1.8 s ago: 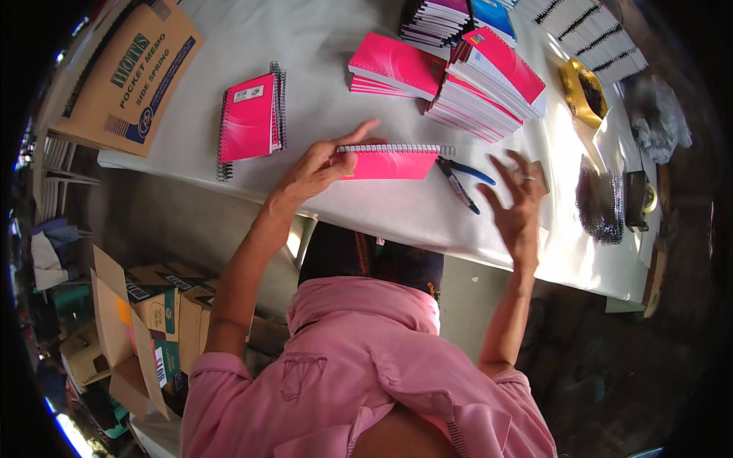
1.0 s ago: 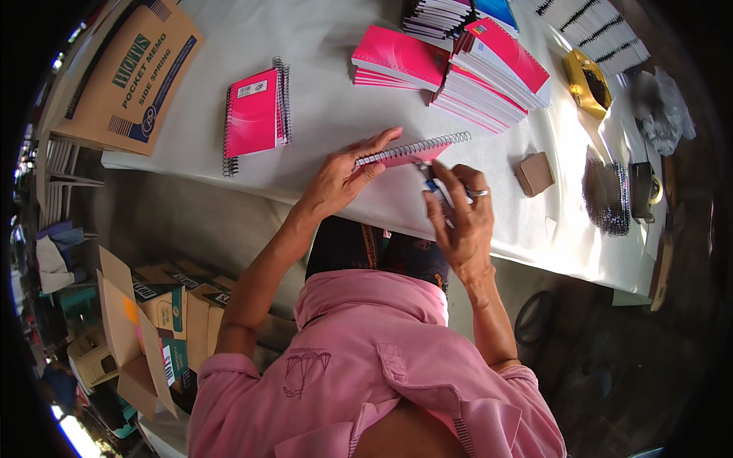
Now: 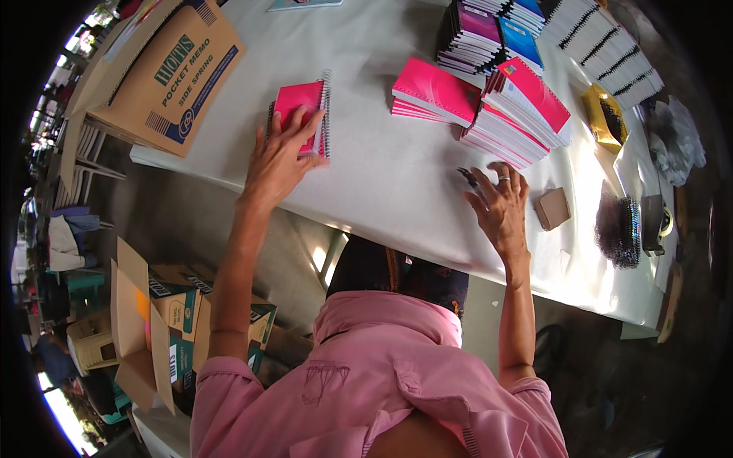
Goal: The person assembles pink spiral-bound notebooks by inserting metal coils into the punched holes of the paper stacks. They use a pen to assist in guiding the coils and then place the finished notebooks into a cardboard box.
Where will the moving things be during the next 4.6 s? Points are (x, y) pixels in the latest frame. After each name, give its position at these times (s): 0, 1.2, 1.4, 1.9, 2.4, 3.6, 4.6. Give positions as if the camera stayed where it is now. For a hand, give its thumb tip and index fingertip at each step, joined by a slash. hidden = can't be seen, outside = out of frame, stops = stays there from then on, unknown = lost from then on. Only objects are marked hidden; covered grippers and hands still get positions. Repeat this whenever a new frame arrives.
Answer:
pink spiral notebook: (438, 88) (433, 74) (425, 74) (428, 206) (437, 210) (432, 204) (427, 201)
blue-handled pliers: (473, 182) (503, 199) stops
black metal coil: hidden hidden hidden hidden hidden (609, 217) (492, 215)
left hand: (319, 156)/(319, 104) (433, 145)/(401, 94) (453, 159)/(434, 99) (422, 210)/(410, 146) (447, 216)/(422, 136) (452, 208)/(467, 174) (446, 203)/(468, 173)
right hand: (468, 187)/(473, 164) (444, 85)/(447, 80) (439, 113)/(440, 117) (437, 222)/(451, 207) (433, 214)/(449, 206) (610, 197)/(611, 189) (481, 216)/(477, 209)

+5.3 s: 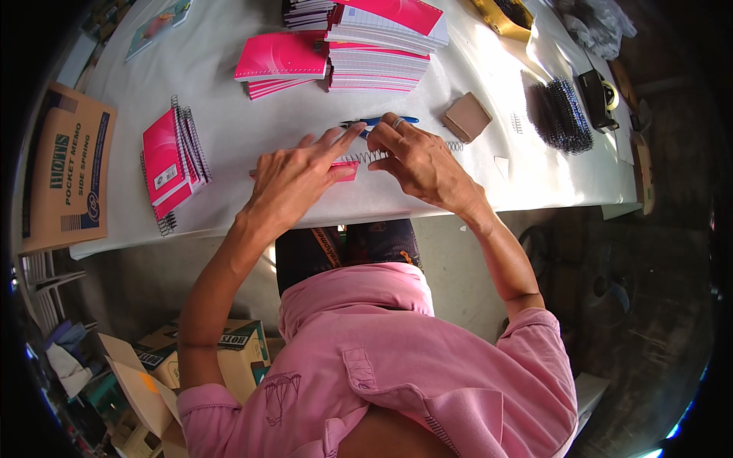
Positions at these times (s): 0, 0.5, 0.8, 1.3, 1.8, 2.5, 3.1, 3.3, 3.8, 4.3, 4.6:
pink spiral notebook: (307, 173) (307, 187) (303, 177) (308, 166) (314, 158) (319, 158) (318, 157) (316, 152) (285, 130) (297, 132) (198, 119)
blue-handled pliers: (373, 123) (373, 123) (373, 123) (373, 123) (373, 123) (373, 123) (373, 123) (373, 123) (346, 145) (316, 196) (339, 128)
small brown block: (466, 118) (467, 117) (366, 150) (352, 135) (353, 115) (331, 129) (344, 118) (452, 115) (469, 120) stops
black metal coil: (401, 152) (396, 197) (389, 171) (371, 151) (367, 146) (347, 147) (323, 140) (315, 138) (287, 127) (303, 131) (203, 120)
left hand: (346, 174)/(354, 125) (347, 202)/(358, 163) (328, 188)/(331, 131) (324, 174)/(320, 116) (312, 162)/(303, 105) (308, 161)/(261, 103) (299, 159)/(276, 113) (293, 159)/(292, 120) (281, 157)/(270, 116) (290, 169)/(286, 120) (216, 147)/(191, 107)
right hand: (371, 165)/(377, 148) (463, 138)/(466, 106) (395, 150)/(376, 140) (375, 132)/(355, 125) (364, 114)/(348, 118) (349, 121)/(338, 122) (363, 118)/(355, 115) (456, 132)/(459, 108) (356, 162)/(349, 132) (326, 190)/(317, 182) (354, 144)/(350, 121)

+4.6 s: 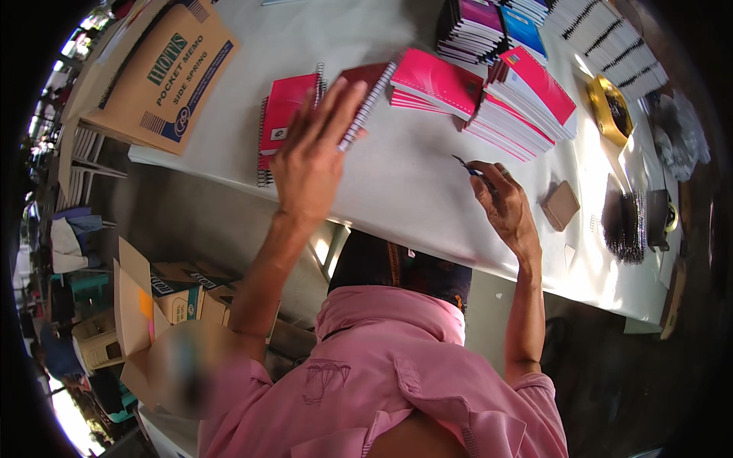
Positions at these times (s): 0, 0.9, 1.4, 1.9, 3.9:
pink spiral notebook: (360, 101) (290, 119) stops
pink unbound notebook: (438, 80) (438, 80) (438, 80) (432, 60) (330, 170)
blue-handled pliers: (475, 173) (486, 186) stops
black metal coil: (368, 105) (260, 122) stops
white punched sheets: hidden hidden hidden (416, 82) (417, 64)
left hand: (361, 134)/(362, 86) (276, 110)/(263, 94) (262, 110)/(235, 82) (411, 170)/(395, 103) (316, 184)/(314, 159)
right hand: (472, 188)/(474, 167) (324, 116)/(314, 91) (422, 102)/(427, 72) (451, 85)/(440, 68) (443, 84)/(441, 67)

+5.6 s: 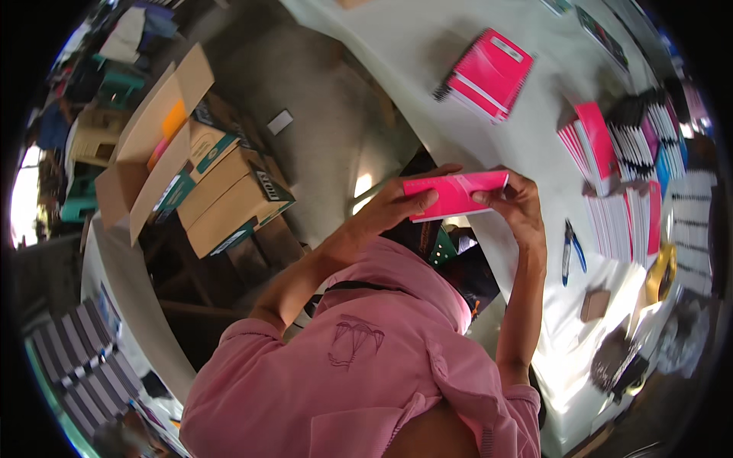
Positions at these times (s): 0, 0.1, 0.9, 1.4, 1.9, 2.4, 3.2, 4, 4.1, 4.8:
pink unbound notebook: (455, 194) (445, 192) (558, 138) (537, 151) (527, 125) stops
left hand: (437, 189)/(449, 165) (428, 193)/(440, 166) (374, 140)/(372, 118) (378, 133)/(377, 124) (347, 113)/(345, 100) (256, 148)/(248, 130) (250, 186)/(242, 199) (265, 190)/(254, 202) (266, 190)/(255, 202) (260, 188)/(249, 197)
right hand: (470, 191)/(473, 177) (463, 192)/(465, 179) (574, 156)/(589, 154) (546, 164)/(571, 160) (573, 82)/(567, 65) (291, 91)/(289, 88) (295, 119)/(293, 115) (296, 116)/(292, 113) stops

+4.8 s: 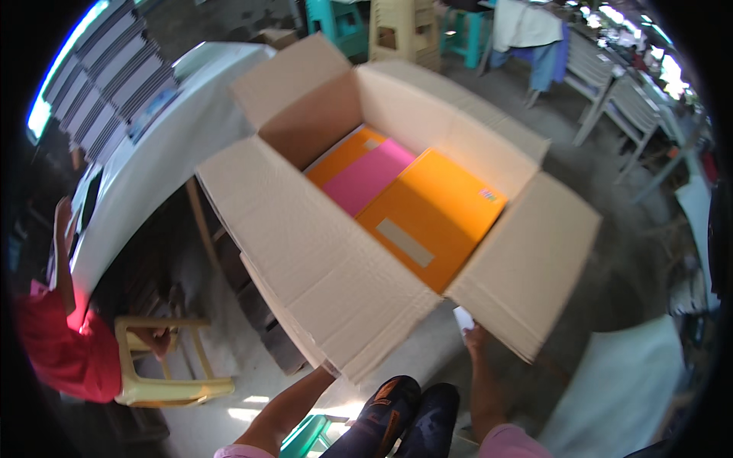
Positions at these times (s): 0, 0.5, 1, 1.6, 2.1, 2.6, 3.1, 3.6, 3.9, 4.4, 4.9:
loose pink cover with white reverse: (464, 321) (531, 403) hidden hidden hidden hidden hidden hidden hidden hidden hidden
left hand: (360, 340)/(348, 320) (376, 317)/(374, 292) (359, 452)/(383, 439) outside outside unknown
right hand: (469, 329)/(477, 319) (536, 428)/(543, 416) unknown

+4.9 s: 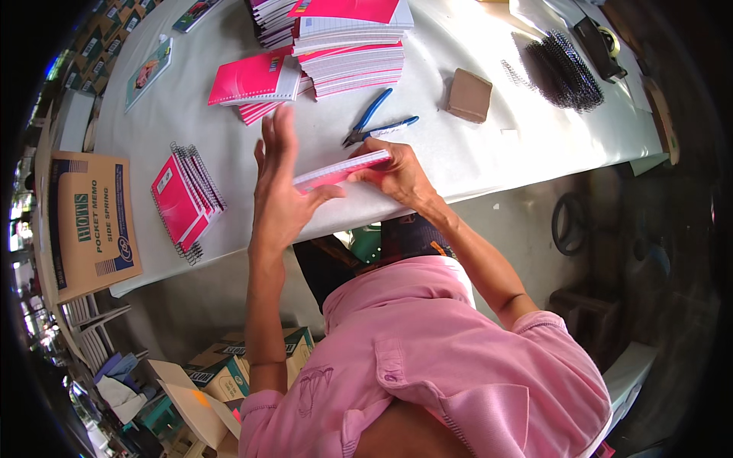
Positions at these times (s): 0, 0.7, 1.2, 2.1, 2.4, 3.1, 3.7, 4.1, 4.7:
pink unbound notebook: (341, 171) (341, 168) (340, 165) (338, 172) (335, 169) (328, 167) (331, 160) (321, 156) (319, 158)
black metal coil: hidden (515, 46) (415, 128) (408, 143) (409, 119) (362, 172) (380, 189) (352, 204) (395, 129)
left hand: (351, 181)/(297, 105) (363, 164)/(366, 117) (361, 161)/(364, 118) (359, 161)/(362, 113) (354, 163)/(362, 115) (321, 177)/(256, 119) (369, 154)/(367, 106) (351, 146)/(351, 101) (346, 150)/(353, 115)
right hand: (349, 180)/(354, 162) (498, 45)/(498, 41) (408, 139)/(395, 125) (407, 148)/(390, 140) (420, 146)/(402, 103) (368, 173)/(376, 166) (384, 177)/(375, 150) (364, 199)/(380, 126) (390, 134)/(375, 120)

